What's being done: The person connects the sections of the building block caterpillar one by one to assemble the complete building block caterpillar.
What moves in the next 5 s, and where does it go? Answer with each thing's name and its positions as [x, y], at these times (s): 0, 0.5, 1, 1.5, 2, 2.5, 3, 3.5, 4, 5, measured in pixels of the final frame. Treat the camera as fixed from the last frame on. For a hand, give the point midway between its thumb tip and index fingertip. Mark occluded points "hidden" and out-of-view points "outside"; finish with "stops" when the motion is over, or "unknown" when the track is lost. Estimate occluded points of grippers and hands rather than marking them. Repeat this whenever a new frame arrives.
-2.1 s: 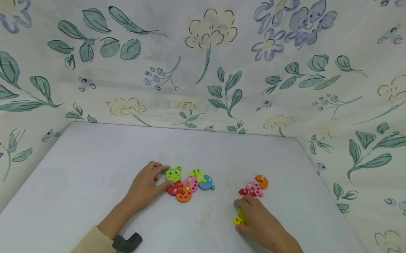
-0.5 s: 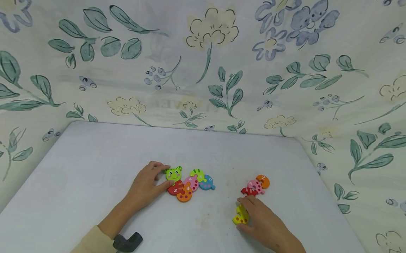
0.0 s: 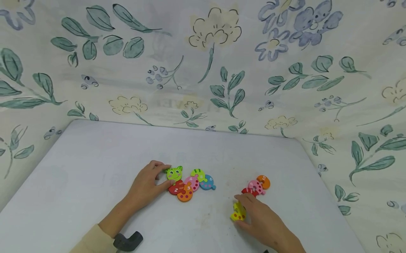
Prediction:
yellow caterpillar block: [239, 213] [236, 210] [232, 206] [227, 201] [221, 194] [217, 187] stops
right hand: [230, 213] [227, 210] [224, 205] [219, 199] [214, 192] [209, 186] [209, 186] [214, 187] [221, 191] [237, 196]

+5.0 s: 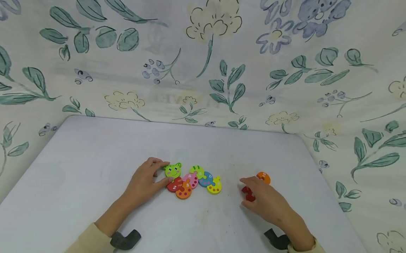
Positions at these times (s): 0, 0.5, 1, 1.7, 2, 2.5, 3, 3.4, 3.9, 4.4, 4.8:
dark red caterpillar block: [249, 193] [249, 194] [249, 194] [250, 195] [247, 195] [240, 189] [232, 182] [227, 179] [221, 178] stops
right hand: [236, 194] [241, 197] [242, 198] [242, 199] [240, 199] [233, 192] [226, 185] [221, 181] [216, 181] stops

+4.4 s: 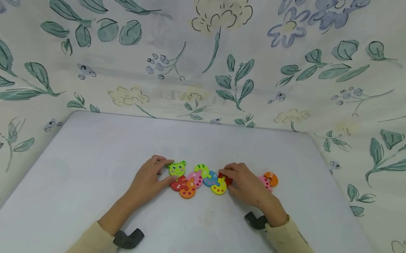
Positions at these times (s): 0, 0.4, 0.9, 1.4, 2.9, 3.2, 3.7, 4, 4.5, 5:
pink dotted caterpillar block: [265, 183] [265, 183] [263, 184] [261, 184] [253, 182] [247, 179] [238, 175] [234, 173] [232, 170] [230, 169]
right hand: [220, 180] [222, 179] [234, 182] [251, 185] [249, 182] [243, 180] [233, 176] [230, 174] [226, 172] [225, 172]

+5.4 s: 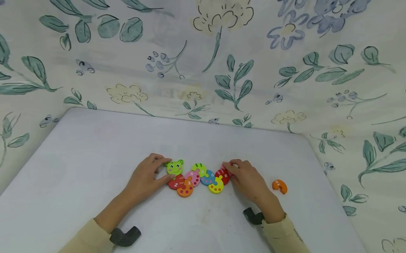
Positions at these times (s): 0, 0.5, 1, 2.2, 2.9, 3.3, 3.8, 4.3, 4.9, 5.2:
orange caterpillar tail block: [280, 186] [280, 186] [280, 186] hidden [284, 194] [278, 196] [267, 193] [250, 184] [238, 178] [237, 178]
right hand: [222, 172] [223, 172] [223, 175] [257, 174] [273, 194] [269, 197] [259, 194] [244, 186] [232, 180] [231, 180]

